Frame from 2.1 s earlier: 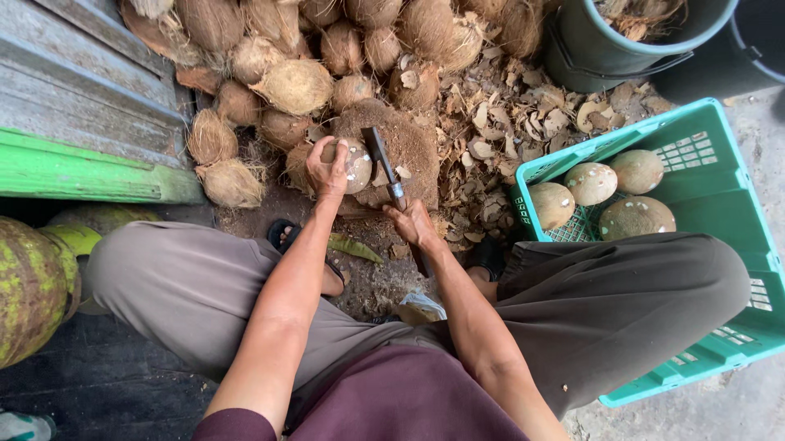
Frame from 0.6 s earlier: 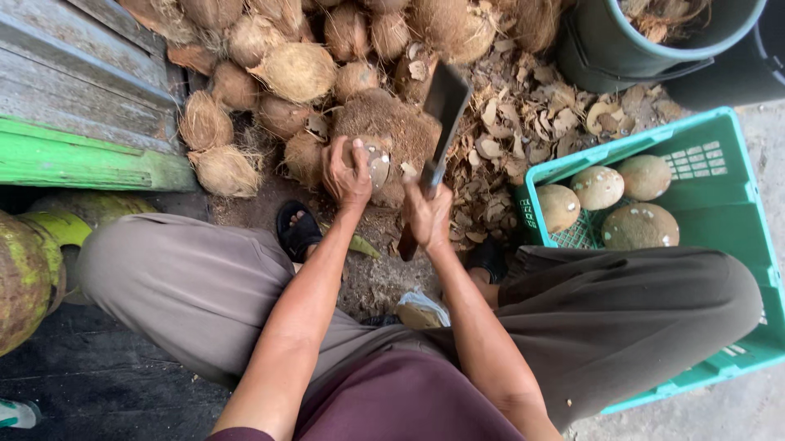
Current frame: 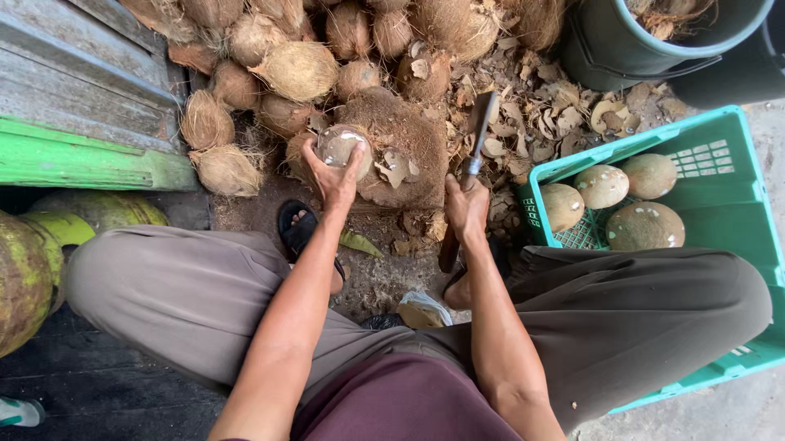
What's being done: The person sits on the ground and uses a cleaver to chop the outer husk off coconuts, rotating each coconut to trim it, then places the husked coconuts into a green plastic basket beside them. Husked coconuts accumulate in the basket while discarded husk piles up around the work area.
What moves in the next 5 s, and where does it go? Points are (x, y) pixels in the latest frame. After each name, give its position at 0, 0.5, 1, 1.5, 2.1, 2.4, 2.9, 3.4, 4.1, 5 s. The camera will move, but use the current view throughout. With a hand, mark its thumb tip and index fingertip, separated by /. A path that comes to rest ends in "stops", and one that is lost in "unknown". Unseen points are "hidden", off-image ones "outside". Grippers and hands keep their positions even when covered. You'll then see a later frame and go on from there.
cleaver: (475, 157) (424, 155) (427, 158) (413, 179) (440, 154) (434, 152) (430, 144) (416, 164) (413, 151) (426, 150)
pale peeled coconut: (345, 152) (363, 163) (372, 166) (364, 163) (362, 149) (363, 154) (367, 156) (367, 159) (363, 160) (372, 161)
left hand: (359, 142)/(309, 131) (359, 136)/(349, 145) (362, 146)/(342, 148) (357, 136)/(348, 139) (377, 142)/(340, 113) (353, 117)/(348, 114) (343, 120)/(347, 133) (347, 124)/(350, 140) (344, 126)/(345, 140) (359, 124)/(352, 138)
right hand: (448, 178)/(452, 193) (414, 188)/(423, 191) (413, 198)/(418, 204) (416, 206)/(421, 217) (424, 189)/(432, 199) (419, 188)/(424, 189) (409, 188)/(416, 199) (401, 187)/(409, 206) (395, 193)/(403, 206) (413, 184)/(427, 202)

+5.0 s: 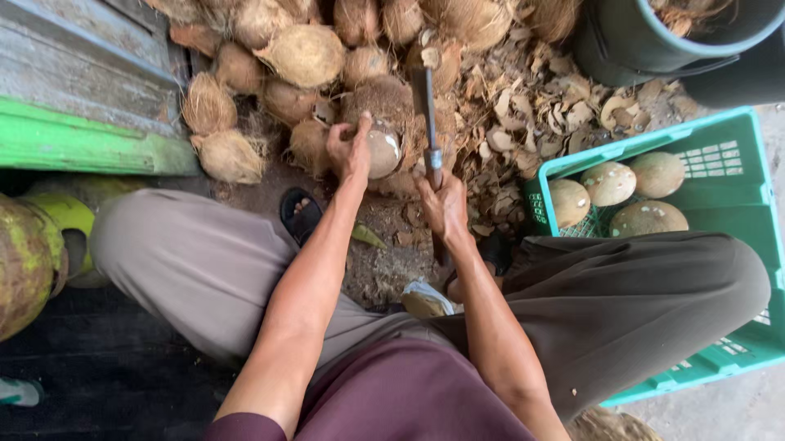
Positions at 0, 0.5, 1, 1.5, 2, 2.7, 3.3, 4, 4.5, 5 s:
cleaver: (432, 141) (422, 161) (412, 167) (418, 162) (432, 140) (404, 155) (412, 154) (411, 168) (403, 172) (404, 175)
left hand: (363, 111)/(355, 126) (362, 116)/(361, 133) (348, 116)/(352, 131) (378, 132)/(347, 126) (354, 113)/(358, 116) (351, 118)/(359, 119) (352, 119)/(356, 122) (354, 124)/(355, 122) stops
right hand: (417, 175)/(431, 193) (412, 190)/(419, 205) (406, 195)/(411, 201) (407, 195)/(420, 206) (416, 181)/(427, 196) (396, 185)/(403, 199) (398, 183)/(405, 196) (405, 197)/(412, 209) (392, 202)/(405, 215) (398, 209)/(405, 220)

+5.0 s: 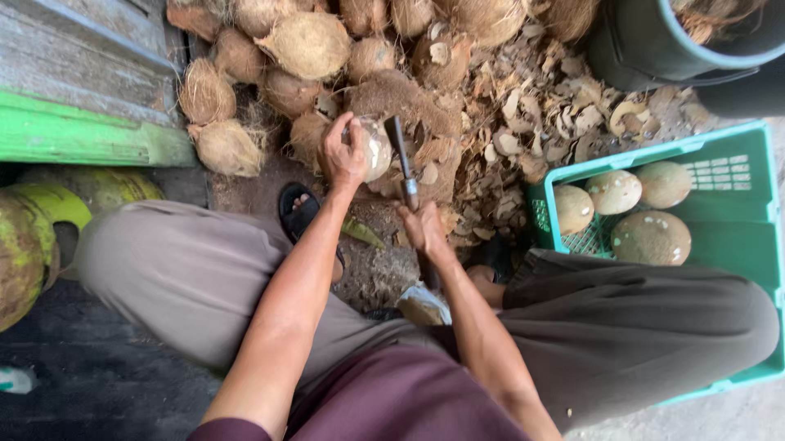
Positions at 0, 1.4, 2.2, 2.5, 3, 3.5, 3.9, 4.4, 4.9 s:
cleaver: (406, 172) (442, 138) (421, 160) (429, 152) (495, 138) (417, 147) (421, 140) (410, 148) (415, 148)
left hand: (355, 121)/(351, 113) (359, 115)/(346, 123) (368, 118)/(350, 110) (394, 143)/(340, 114) (371, 146)/(357, 113) (358, 114)/(359, 119) (361, 119)/(365, 126) stops
right hand: (398, 206)/(405, 218) (418, 182)/(426, 196) (411, 192)/(422, 207) (411, 183)/(419, 198) (466, 168)/(466, 182) (403, 185)/(419, 200) (406, 186)/(417, 204) (401, 184)/(408, 196) (405, 184)/(413, 200)

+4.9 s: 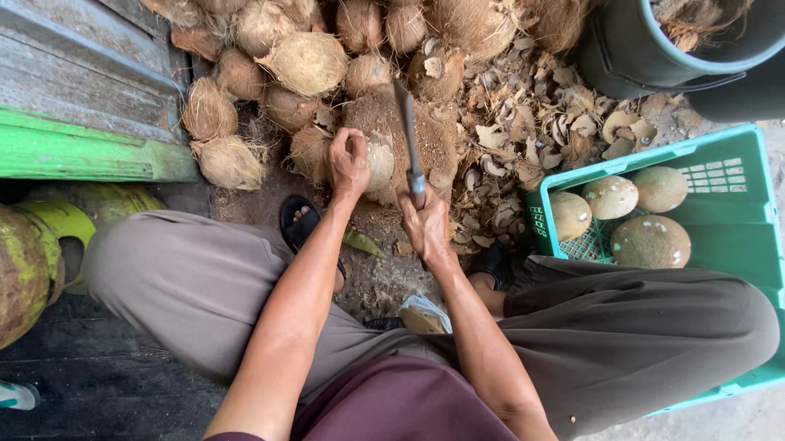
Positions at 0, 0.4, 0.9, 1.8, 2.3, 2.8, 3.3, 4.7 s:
cleaver: (413, 159) (414, 171) (424, 156) (419, 164) (402, 181) (422, 161) (413, 180) (415, 175)
left hand: (356, 135)/(361, 144) (354, 135)/(359, 143) (349, 129)/(354, 141) (360, 135)/(360, 138) (357, 128)/(352, 131) (373, 130)/(362, 135) (371, 133)/(360, 135) (385, 167)/(367, 139)
right hand: (404, 194)/(412, 211) (410, 207)/(414, 222) (407, 197)/(416, 213) (407, 202)/(415, 215) (386, 210)/(395, 223) (409, 198)/(419, 214) (407, 206)/(414, 222) (401, 207)/(412, 219)

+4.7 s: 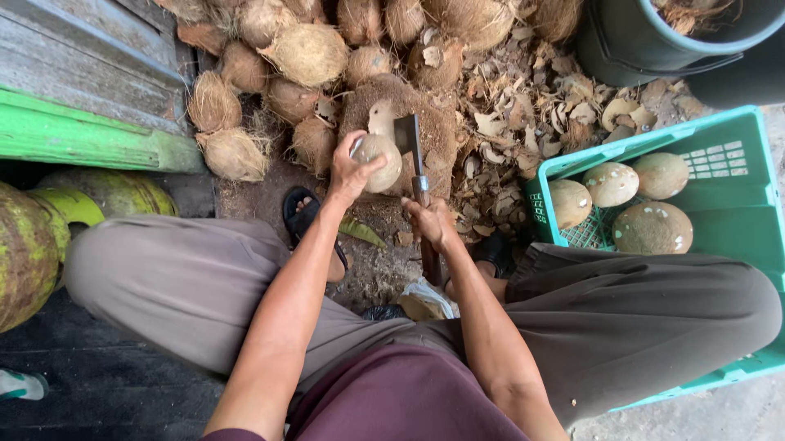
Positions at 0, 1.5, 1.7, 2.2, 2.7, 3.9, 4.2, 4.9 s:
cleaver: (417, 168) (389, 164) (434, 160) (437, 177) (412, 156) (501, 120) (442, 146) (437, 153)
pale peeled coconut: (375, 163) (589, 240) stops
brown hairy coconut: (314, 145) (314, 145) (314, 145) (315, 136) (300, 120) (384, 141) (385, 143) (387, 150)
left hand: (386, 159)/(369, 133) (264, 146)/(256, 153) (315, 153)/(293, 163) (345, 146)/(303, 127) (316, 97)/(273, 98) (371, 110)/(371, 117) (373, 112)/(371, 120) (401, 143)/(384, 90)
right hand: (403, 200)/(414, 212) (385, 198)/(398, 210) (420, 194)/(424, 203) (427, 204)/(431, 216) (403, 188)/(416, 204) (443, 179)/(447, 201) (427, 188)/(430, 202) (426, 187)/(432, 199)

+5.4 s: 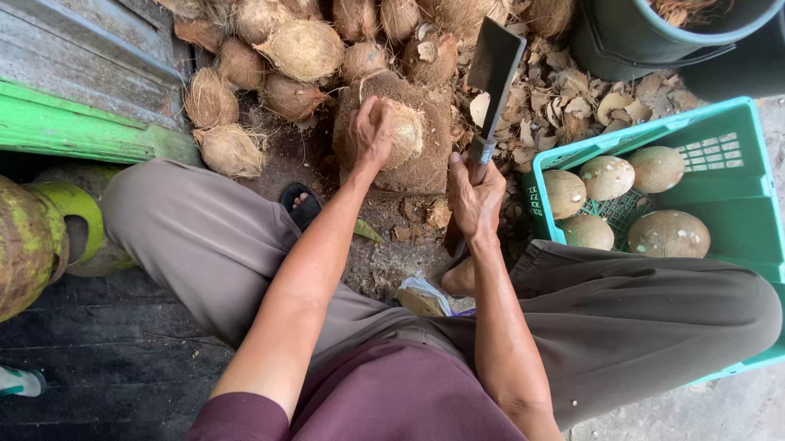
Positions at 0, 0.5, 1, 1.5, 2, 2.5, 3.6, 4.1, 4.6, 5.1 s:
cleaver: (492, 110) (513, 101) (497, 121) (427, 160) (489, 105) (477, 127) (423, 159) (410, 155) (420, 153) (414, 148)
brown hairy coconut: (391, 132) (392, 137) (391, 143) (386, 144) (390, 136) (392, 140) (382, 132) (354, 140) (366, 140) (361, 141)
left hand: (386, 103)/(376, 97) (385, 115)/(378, 106) (390, 125)/(379, 107) (395, 130)/(381, 109) (396, 116)/(400, 92) (394, 120)/(374, 102) (379, 100)/(371, 110) (341, 106)/(345, 120) (365, 109)/(360, 111) (350, 105)/(352, 124)
right hand: (455, 161)/(457, 176) (452, 164)/(452, 187) (439, 171)/(443, 190) (421, 179)/(418, 189) (440, 162)/(445, 183) (435, 169)/(439, 184) (409, 195)/(413, 201) (402, 195)/(411, 206) (409, 186)/(417, 200) (407, 186)/(413, 195)

